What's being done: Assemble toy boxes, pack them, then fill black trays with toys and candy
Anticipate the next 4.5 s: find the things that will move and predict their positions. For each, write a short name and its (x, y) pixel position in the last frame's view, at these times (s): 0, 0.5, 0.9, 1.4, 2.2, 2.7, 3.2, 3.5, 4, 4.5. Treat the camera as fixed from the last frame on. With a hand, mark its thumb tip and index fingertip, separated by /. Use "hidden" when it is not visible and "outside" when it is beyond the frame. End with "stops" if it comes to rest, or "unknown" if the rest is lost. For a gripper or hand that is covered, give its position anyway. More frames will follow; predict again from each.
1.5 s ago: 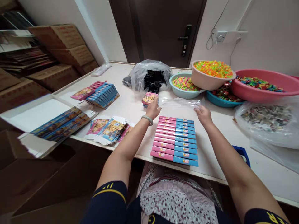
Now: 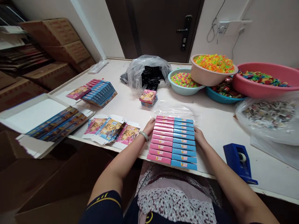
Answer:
block of pink and blue toy boxes: (173, 142) (173, 141) (185, 152) stops
clear plastic wrapping bag: (174, 117) (174, 120) (173, 121) (174, 132) (174, 158) (175, 160) (180, 157) (179, 158) (185, 166) (182, 167)

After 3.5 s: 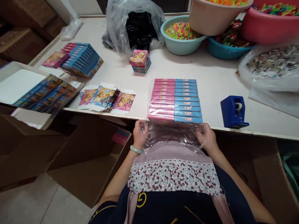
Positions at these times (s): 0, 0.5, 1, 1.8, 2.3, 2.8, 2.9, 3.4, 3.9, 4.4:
block of pink and blue toy boxes: (175, 101) (175, 101) (175, 101) (175, 101) (175, 101) (175, 101) (175, 101) (175, 101) (175, 101) (180, 104)
clear plastic wrapping bag: (174, 117) (179, 119) (175, 115) (170, 118) (176, 116) (182, 113) (179, 116) (178, 121) (177, 115) (180, 116)
left hand: (148, 123)/(145, 123) (144, 142)/(145, 141) (139, 128)/(139, 124) (137, 132)/(141, 127) unknown
right hand: (196, 129)/(198, 127) (206, 149)/(204, 146) (217, 116)/(218, 107) (165, 110)/(165, 113) unknown

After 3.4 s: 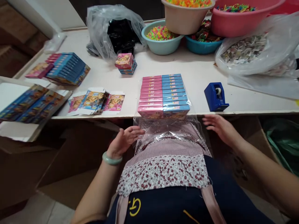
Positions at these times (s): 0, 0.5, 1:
left hand: (124, 132)/(137, 130) (144, 129)/(142, 129) (140, 123)/(137, 124)
right hand: (211, 121)/(205, 123) (183, 128)/(191, 129) (187, 118)/(195, 122)

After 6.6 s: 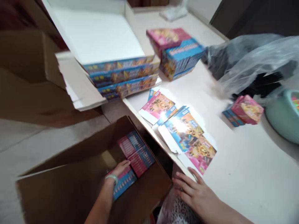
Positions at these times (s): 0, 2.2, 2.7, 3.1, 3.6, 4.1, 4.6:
block of pink and blue toy boxes: (180, 55) (211, 51) outside outside outside stops
pink toy box: (164, 37) (187, 59) outside outside outside outside outside
right hand: (184, 197)/(175, 192) (228, 64)/(211, 68) outside outside outside outside outside

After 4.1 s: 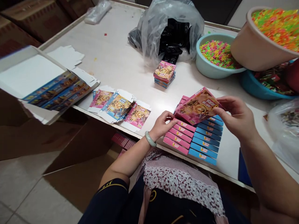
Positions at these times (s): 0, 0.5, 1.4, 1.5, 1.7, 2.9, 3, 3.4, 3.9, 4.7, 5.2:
pink toy box: (197, 107) (193, 109) (186, 106) (184, 107) (185, 106) (190, 114) (197, 108) (195, 110) (187, 117) (186, 120) (184, 119)
left hand: (179, 121)/(175, 119) (179, 120)/(174, 118) (175, 111)/(173, 108) (174, 109)/(171, 108) (173, 109)/(170, 109) (186, 118)/(195, 105) (181, 113)/(181, 102) (177, 122)/(174, 113) (177, 121)/(175, 115) (169, 126)/(169, 126) (169, 125)/(171, 122)
right hand: (212, 110)/(215, 101) (208, 110)/(207, 103) (208, 93)/(210, 101) (211, 89)/(210, 100) (216, 85)/(209, 100) (204, 123)/(200, 109) (207, 118)/(205, 105) (206, 117)/(207, 105) (194, 121)/(187, 117) (192, 124)/(182, 113) (190, 124)/(179, 112)

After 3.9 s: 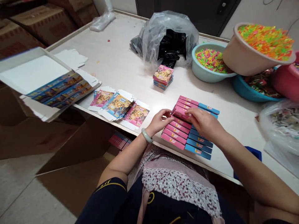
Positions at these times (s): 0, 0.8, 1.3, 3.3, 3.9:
pink toy box: (183, 116) (176, 116) (175, 113) hidden hidden
left hand: (174, 119)/(172, 114) (166, 123)/(167, 123) (166, 122)/(168, 119) (208, 113)/(210, 102) (209, 105)/(215, 99)
right hand: (190, 117)/(183, 114) (188, 121)/(178, 111) (186, 122)/(176, 110) outside outside

